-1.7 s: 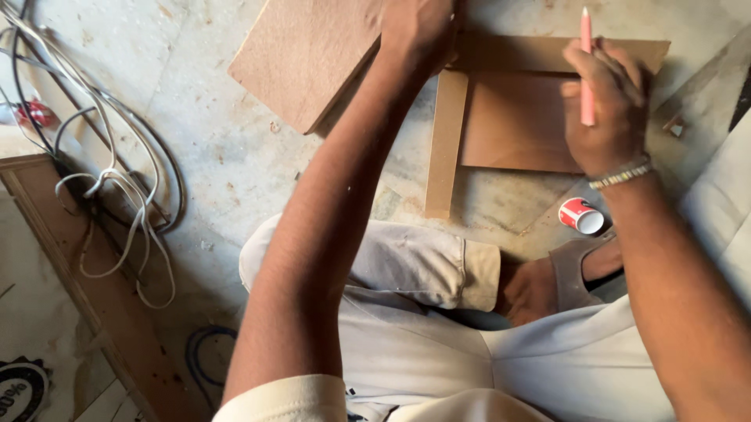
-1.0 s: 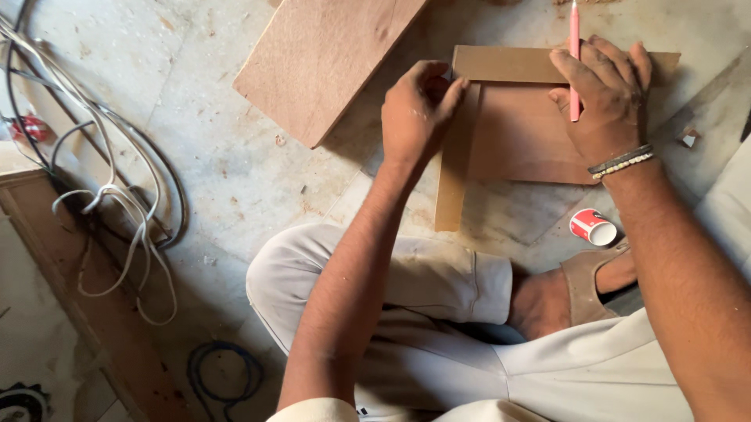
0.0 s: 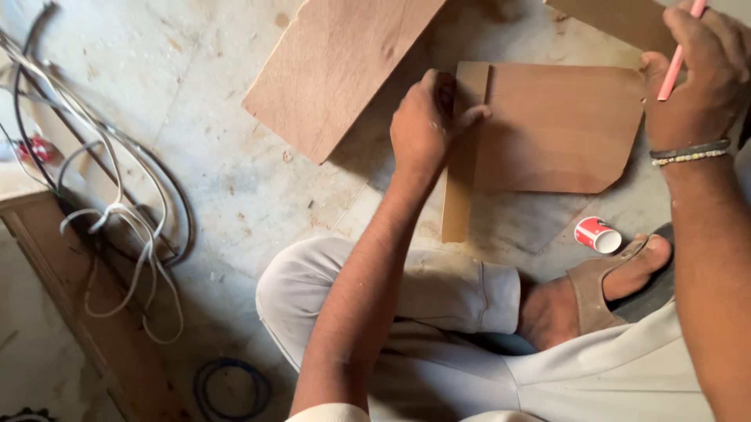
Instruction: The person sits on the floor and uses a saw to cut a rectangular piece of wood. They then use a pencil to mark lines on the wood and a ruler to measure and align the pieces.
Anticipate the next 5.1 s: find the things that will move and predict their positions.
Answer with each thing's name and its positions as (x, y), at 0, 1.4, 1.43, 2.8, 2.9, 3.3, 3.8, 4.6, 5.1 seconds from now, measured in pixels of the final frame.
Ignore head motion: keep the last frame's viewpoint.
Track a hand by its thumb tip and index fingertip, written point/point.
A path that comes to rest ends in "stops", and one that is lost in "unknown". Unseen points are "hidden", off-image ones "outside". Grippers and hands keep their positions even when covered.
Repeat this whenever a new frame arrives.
pink pencil: (682, 49) (574, 88) (573, 88) (568, 87) (574, 79) (556, 50) (554, 51) (555, 50) (585, 73)
long tan wood strip: (645, 23) (644, 47) stops
left hand: (486, 113)/(449, 88) (488, 119)/(462, 99) (488, 119)/(462, 99) (485, 122)/(459, 102) (485, 121)/(459, 101) (484, 120)/(462, 101) (487, 119)/(461, 99) (489, 119)/(463, 99) (477, 114)/(456, 99)
right hand: (657, 83)/(667, 46) (518, 99)/(533, 101) (518, 99)/(533, 101) (515, 100)/(530, 103) (518, 94)/(531, 96) (502, 56)/(515, 55) (502, 59)/(516, 62) (503, 57)/(518, 60) (562, 48)/(560, 34)

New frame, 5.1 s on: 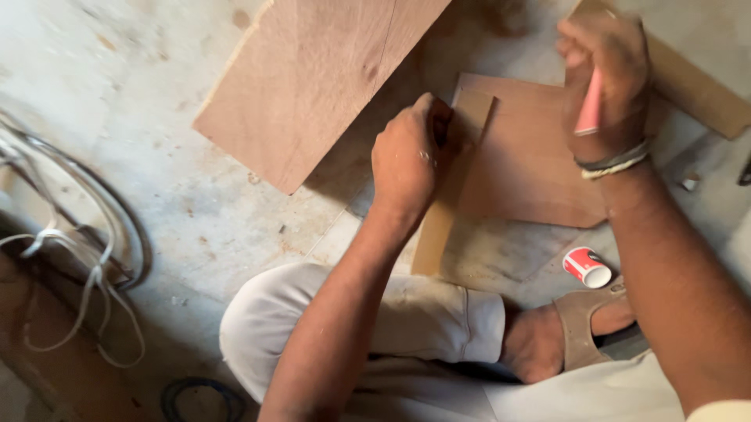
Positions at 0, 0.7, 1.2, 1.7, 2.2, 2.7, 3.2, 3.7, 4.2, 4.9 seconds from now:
pink pencil: (593, 94) (523, 151) outside (716, 88) hidden hidden hidden hidden hidden hidden
narrow tan wood strip: (452, 183) (406, 160) (381, 97) (387, 87) (401, 89) (411, 92) (402, 113) (393, 106) (404, 107) (420, 117)
long tan wood strip: (667, 70) (667, 70) (667, 70) (667, 70) (667, 70) (667, 70) (667, 70) (667, 70) (667, 70) (473, 48)
orange and black saw blade: (745, 170) (745, 170) (745, 170) (745, 170) (745, 170) (651, 134) (553, 96) (451, 57) (719, 68) outside
thin reddish-brown board with clipped corners: (540, 150) (497, 188) (503, 181) stops
thick rectangular plywood block: (323, 70) (323, 70) (343, 76) (341, 135) stops
left hand: (467, 137)/(443, 120) (455, 133)/(443, 92) (415, 60)/(376, 25) (427, 67)/(393, 23) (442, 66)/(401, 17) (445, 69)/(406, 36) (445, 65)/(394, 23) (435, 67)/(393, 7) (437, 68)/(406, 11) (423, 44)/(396, 4)
right hand: (568, 62)/(566, 45) (520, 122)/(525, 103) (435, 3)/outside (605, 132)/(610, 126) outside outside outside (465, 82)/(472, 17) (699, 93)/(745, 71) (496, 58)/(503, 32)

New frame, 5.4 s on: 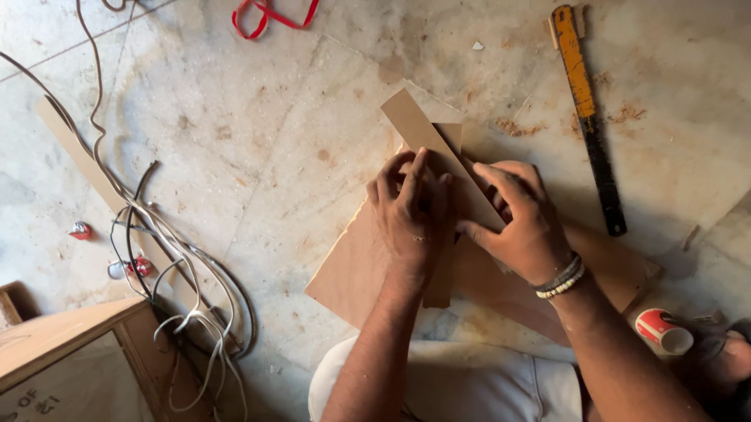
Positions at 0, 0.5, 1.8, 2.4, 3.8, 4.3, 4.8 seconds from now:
narrow tan wood strip: (441, 215) (448, 214) (417, 239) (426, 236) (433, 239) (430, 239) (418, 215)
long tan wood strip: (448, 173) (457, 172) (467, 132) (472, 134) (474, 136) (471, 137) (495, 137)
left hand: (445, 179)/(424, 148) (447, 181)/(421, 150) (458, 221)/(435, 180) (479, 235)/(452, 182) (483, 239)/(458, 185) (479, 234)/(454, 183) (431, 196)/(407, 151)
right hand: (467, 225)/(475, 168) (481, 224)/(489, 173) (503, 180)/(520, 152) (505, 176)/(518, 151) (508, 177)/(517, 152) (506, 177)/(513, 152) (512, 174)/(517, 149)

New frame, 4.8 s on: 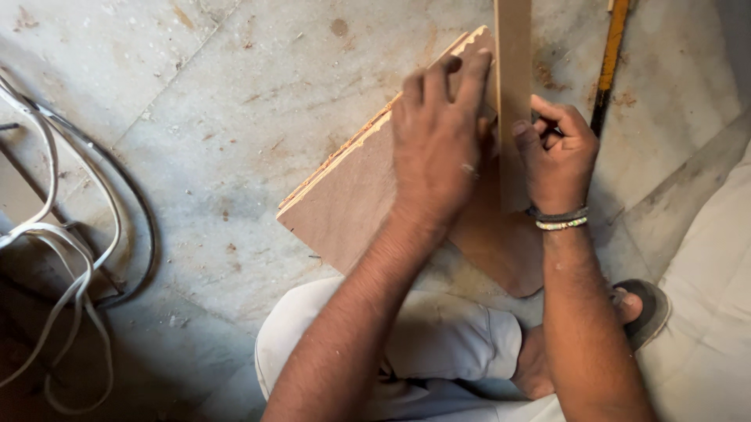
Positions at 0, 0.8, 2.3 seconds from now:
narrow tan wood strip: (455, 147) (446, 134) (444, 136)
long tan wood strip: (514, 82) (506, 88) (503, 96)
left hand: (479, 128)/(477, 63) (472, 135)/(492, 79) (468, 132)/(494, 79)

